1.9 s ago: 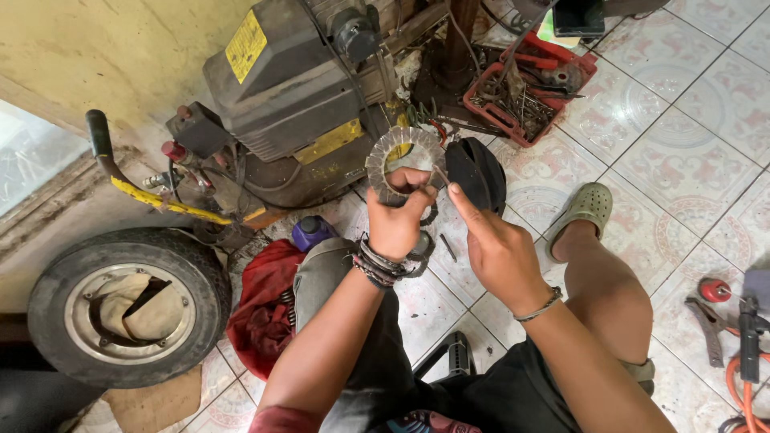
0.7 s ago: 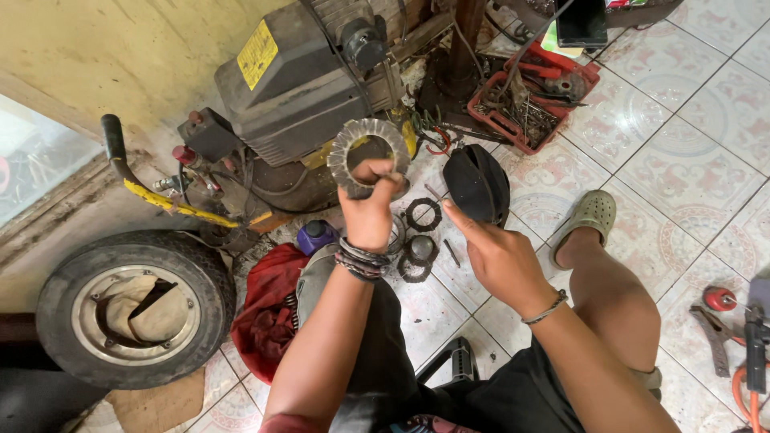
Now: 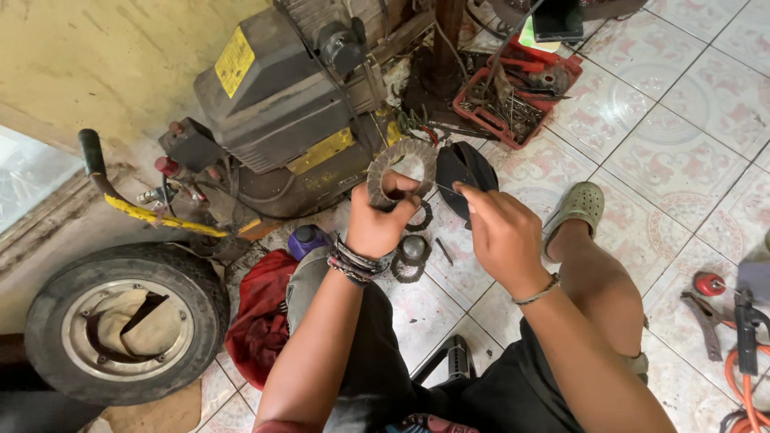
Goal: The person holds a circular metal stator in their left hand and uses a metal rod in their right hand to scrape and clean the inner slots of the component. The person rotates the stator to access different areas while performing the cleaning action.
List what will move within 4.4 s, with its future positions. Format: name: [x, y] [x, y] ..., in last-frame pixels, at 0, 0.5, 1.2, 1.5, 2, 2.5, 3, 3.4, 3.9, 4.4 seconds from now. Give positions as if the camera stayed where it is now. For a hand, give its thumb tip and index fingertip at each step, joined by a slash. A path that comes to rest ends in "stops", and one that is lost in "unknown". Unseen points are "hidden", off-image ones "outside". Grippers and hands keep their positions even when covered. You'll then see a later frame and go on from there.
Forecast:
slotted metal ring (stator / clutch plate): [402, 174] [408, 176] [407, 178] [410, 179] [383, 165] [380, 165] [384, 168] [394, 174] [382, 170] [385, 172]
thin flat metal saw blade: [455, 191] [475, 195] [472, 202] [472, 202] [466, 195] [440, 195] [435, 191] stops
left hand: [416, 198]/[417, 185] [422, 209]/[425, 198] [417, 209]/[426, 198] [419, 210]/[426, 199] [408, 188]/[408, 177] [408, 184]/[407, 177] [409, 187]/[410, 182] [420, 193]/[420, 188] [408, 189]/[408, 185] [412, 190]/[414, 188]
right hand: [474, 202]/[457, 189] [502, 199]/[481, 190] [501, 205]/[476, 193] [502, 206]/[476, 193] [481, 217]/[467, 190] [464, 220]/[438, 188] stops

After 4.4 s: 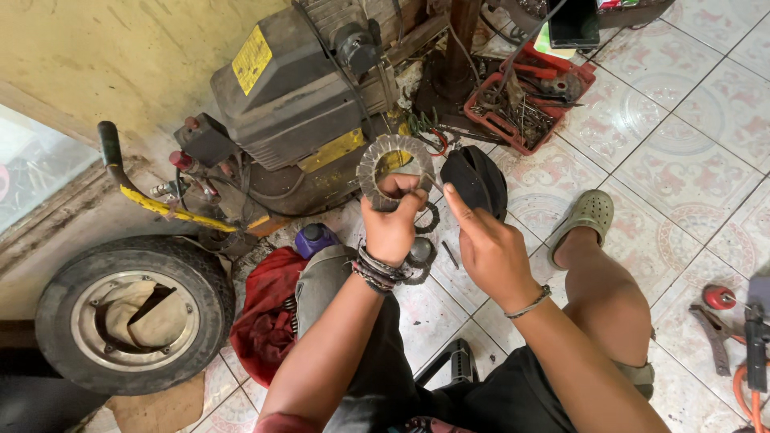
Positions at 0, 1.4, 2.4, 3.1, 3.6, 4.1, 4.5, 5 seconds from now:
slotted metal ring (stator / clutch plate): [395, 172] [412, 175] [419, 180] [393, 164] [386, 169] [384, 174] [350, 163] [369, 137]
thin flat metal saw blade: [442, 190] [476, 201] [477, 206] [470, 201] [442, 199] [434, 197] [427, 203] [452, 167]
left hand: [421, 191]/[423, 189] [428, 207]/[431, 197] [428, 212]/[436, 204] [417, 190]/[418, 178] [413, 190]/[410, 179] [413, 194]/[412, 186] [382, 182]/[377, 171] [395, 161]/[394, 146]
right hand: [471, 222]/[444, 187] [504, 205]/[481, 194] [509, 212]/[482, 200] [489, 222]/[473, 193] [473, 224]/[443, 192] [465, 226]/[436, 193] [458, 229]/[428, 198] [463, 184]/[449, 164]

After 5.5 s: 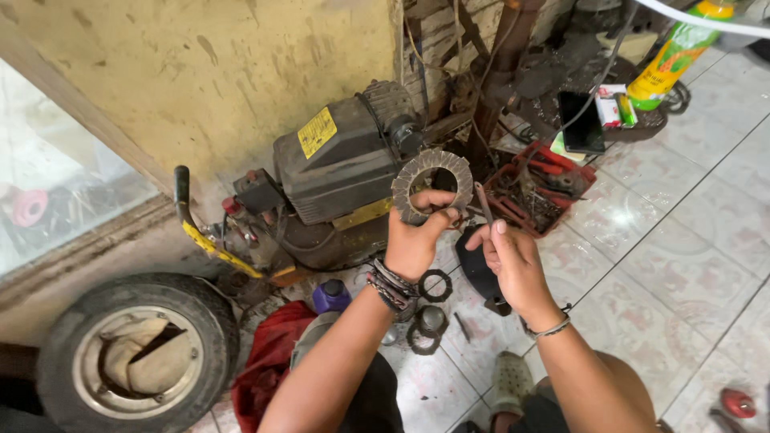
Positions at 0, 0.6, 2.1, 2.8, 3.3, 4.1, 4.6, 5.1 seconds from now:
slotted metal ring (stator / clutch plate): [432, 188] [428, 202] [399, 192] [406, 195] [410, 200] [400, 192] [405, 193] [418, 202]
thin flat metal saw blade: [486, 207] [469, 214] [455, 222] [456, 223] [454, 222] [458, 227] stops
left hand: [456, 212]/[453, 197] [448, 221]/[447, 209] [420, 201]/[421, 195] [428, 212]/[426, 206] [434, 218]/[432, 210] [423, 210]/[420, 201] [428, 209]/[424, 201] [442, 219]/[441, 210]
right hand: [501, 222]/[469, 243] [484, 221]/[466, 255] [466, 231]/[459, 263] [467, 229]/[461, 262] [464, 227]/[457, 261] [468, 233]/[459, 266] stops

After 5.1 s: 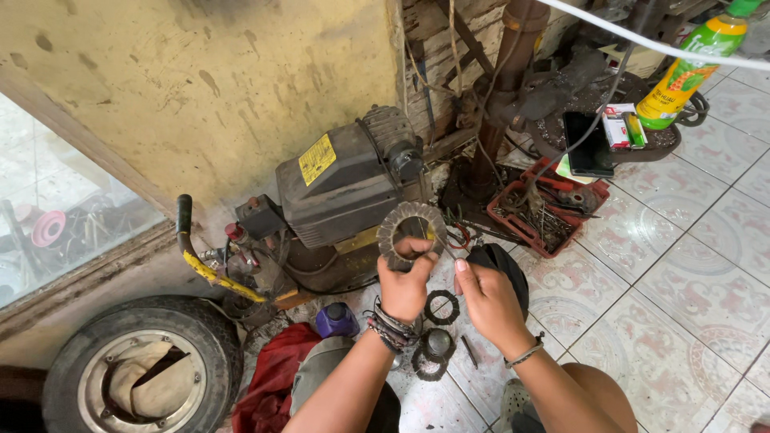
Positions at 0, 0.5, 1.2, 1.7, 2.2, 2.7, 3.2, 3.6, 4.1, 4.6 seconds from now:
slotted metal ring (stator / clutch plate): [411, 237] [372, 222] [407, 229] [413, 238] [420, 241] [417, 240] [398, 226] [409, 227] [410, 228] [420, 233]
left hand: [435, 252]/[433, 244] [396, 236]/[394, 229] [424, 255]/[423, 244] [418, 267]/[425, 256] [425, 270]/[432, 261] [427, 271]/[434, 259] [422, 243]/[424, 236] [429, 242]/[430, 236] [432, 243]/[432, 237] [444, 250]/[443, 244]
right hand: [462, 261]/[458, 294] [451, 269]/[451, 300] [459, 263]/[457, 290] [471, 261]/[471, 279] [469, 265]/[464, 273] [472, 262]/[468, 270] [471, 258]/[451, 280] [471, 258]/[461, 284] stops

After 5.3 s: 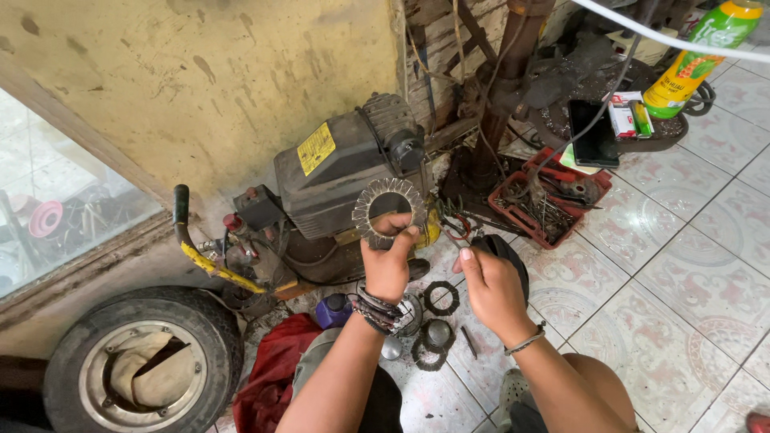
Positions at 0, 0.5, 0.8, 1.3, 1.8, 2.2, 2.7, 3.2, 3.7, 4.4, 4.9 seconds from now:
slotted metal ring (stator / clutch plate): [389, 213] [404, 216] [401, 218] [399, 217] [416, 222] [412, 223] [421, 227] [408, 219] [399, 216] [420, 220] [421, 221]
thin flat metal saw blade: [458, 244] [458, 243] [459, 243] [457, 245] [460, 242] [461, 242] [461, 243] [461, 245] [469, 241] [474, 244] [478, 241]
left hand: [412, 227]/[411, 219] [427, 231]/[426, 223] [425, 230]/[425, 224] [423, 231]/[422, 224] [439, 240]/[438, 232] [437, 236]/[437, 229] [444, 243]/[444, 237] [432, 237]/[431, 229] [422, 232]/[420, 222] [440, 244]/[440, 233] [440, 245]/[440, 235]
right hand: [466, 252]/[455, 274] [468, 249]/[457, 270] [467, 250]/[460, 273] [467, 252]/[456, 276] [470, 250]/[457, 273] [469, 250]/[458, 274] [471, 251]/[460, 275] [468, 249]/[458, 273] [482, 248]/[461, 260] [487, 254]/[466, 254] [495, 248]/[470, 255]

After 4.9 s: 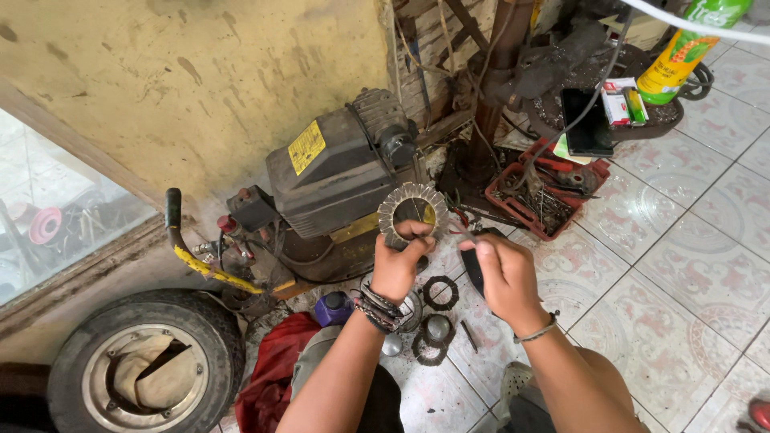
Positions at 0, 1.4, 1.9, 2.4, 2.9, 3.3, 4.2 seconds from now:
thin flat metal saw blade: [470, 236] [477, 240] [502, 214] [491, 221] [485, 226] [483, 225] [477, 230]
right hand: [487, 242]/[463, 250] [476, 242]/[475, 251] [508, 226]/[508, 239] [497, 224]/[482, 235] [491, 228]/[475, 244] [492, 228]/[474, 242] [486, 238]/[466, 252]

